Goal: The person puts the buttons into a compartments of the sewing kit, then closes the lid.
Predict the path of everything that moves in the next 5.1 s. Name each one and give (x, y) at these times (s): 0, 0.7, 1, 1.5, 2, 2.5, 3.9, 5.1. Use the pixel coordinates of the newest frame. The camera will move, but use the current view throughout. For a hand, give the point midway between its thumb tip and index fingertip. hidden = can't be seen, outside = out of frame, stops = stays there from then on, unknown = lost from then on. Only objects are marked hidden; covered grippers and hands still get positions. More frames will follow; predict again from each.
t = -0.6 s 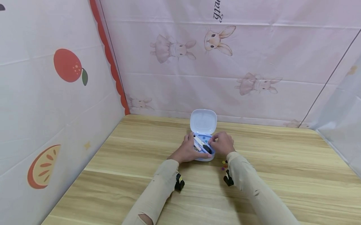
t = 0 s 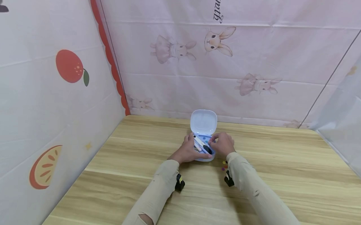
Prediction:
right hand: (207, 143) (207, 143) (207, 143) (215, 139) (225, 145) (227, 152) (228, 152) (225, 147)

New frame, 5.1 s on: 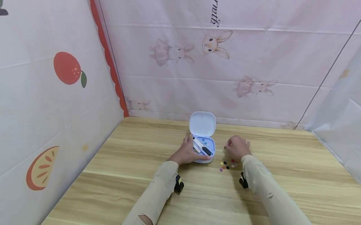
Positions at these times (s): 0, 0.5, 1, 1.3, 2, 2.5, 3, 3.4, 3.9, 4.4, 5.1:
maroon button: (225, 148) (219, 143) (213, 144) (211, 146) stops
right hand: (223, 148) (217, 143) (211, 144) (210, 146) (208, 146) (208, 146) (207, 145) (208, 147) (207, 146) (215, 141) (223, 156)

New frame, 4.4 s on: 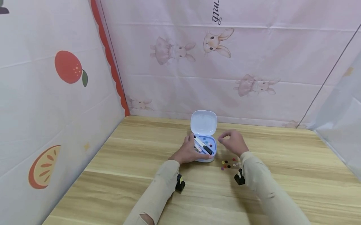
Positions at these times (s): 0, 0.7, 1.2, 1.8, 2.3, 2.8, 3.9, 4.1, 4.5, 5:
dark navy button: (226, 162) (226, 162) (227, 160) (226, 158) (226, 157) (226, 156) (224, 154) (223, 150) (218, 145) (214, 147)
right hand: (216, 139) (224, 154) (224, 158) (224, 156) (224, 158) (224, 157) (223, 153) (222, 150) (217, 145) (213, 147)

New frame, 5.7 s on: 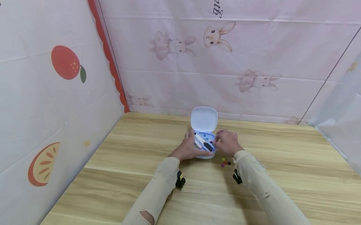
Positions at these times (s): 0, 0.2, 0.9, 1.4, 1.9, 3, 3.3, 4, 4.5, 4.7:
right hand: (212, 145) (212, 145) (212, 144) (212, 144) (212, 144) (221, 144) (223, 152) (222, 157) (222, 156) (223, 154)

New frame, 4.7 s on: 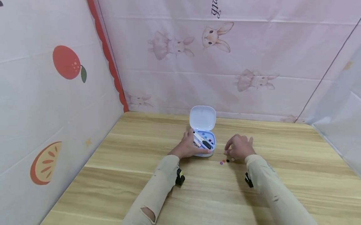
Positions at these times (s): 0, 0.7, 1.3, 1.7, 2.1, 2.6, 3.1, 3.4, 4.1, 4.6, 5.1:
yellow button: (225, 153) (225, 152) (225, 151) (224, 146) (221, 138) (214, 140) stops
right hand: (222, 152) (223, 151) (225, 152) (223, 146) (218, 139) (212, 139) (210, 141) stops

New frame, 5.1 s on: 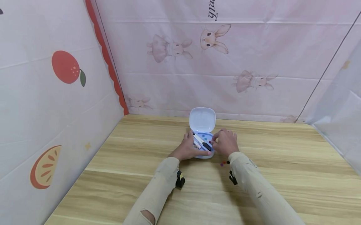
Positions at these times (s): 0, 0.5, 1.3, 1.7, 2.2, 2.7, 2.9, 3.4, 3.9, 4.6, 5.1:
purple button: (222, 164) (222, 164) (222, 164) (221, 164) (220, 162) (220, 159) (221, 157) (221, 156) (221, 154) stops
right hand: (209, 144) (209, 142) (217, 153) (216, 160) (217, 158) (217, 157) (217, 155) (217, 156) (218, 154) stops

